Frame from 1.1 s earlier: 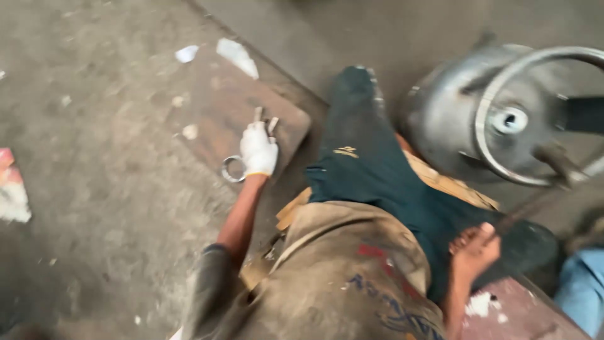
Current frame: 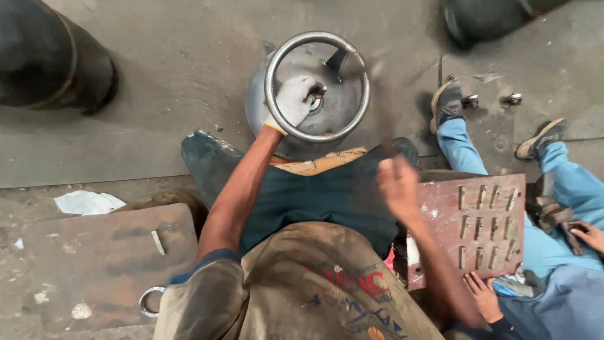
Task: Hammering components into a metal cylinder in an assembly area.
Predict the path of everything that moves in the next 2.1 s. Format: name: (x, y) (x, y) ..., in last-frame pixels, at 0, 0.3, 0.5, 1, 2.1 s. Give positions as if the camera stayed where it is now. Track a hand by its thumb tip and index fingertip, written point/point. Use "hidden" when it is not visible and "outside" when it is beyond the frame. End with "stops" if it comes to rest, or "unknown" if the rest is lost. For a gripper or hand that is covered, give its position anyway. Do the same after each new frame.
grey gas cylinder with ring collar: (308, 99) (308, 99) (308, 99) (308, 99) (286, 125)
hammer: (386, 132) (533, 209) (388, 130) (363, 198) (373, 193)
small metal punch: (318, 91) (313, 92) (308, 96) (142, 228) hidden
left hand: (313, 97)/(320, 91) (310, 95)/(314, 90) (306, 100)/(309, 93) (153, 232)/(137, 224) (238, 122)/(245, 106)
right hand: (390, 162)/(388, 180) (388, 152)/(392, 162) (363, 172)/(370, 173) (361, 225)/(360, 234) (366, 216)/(362, 228)

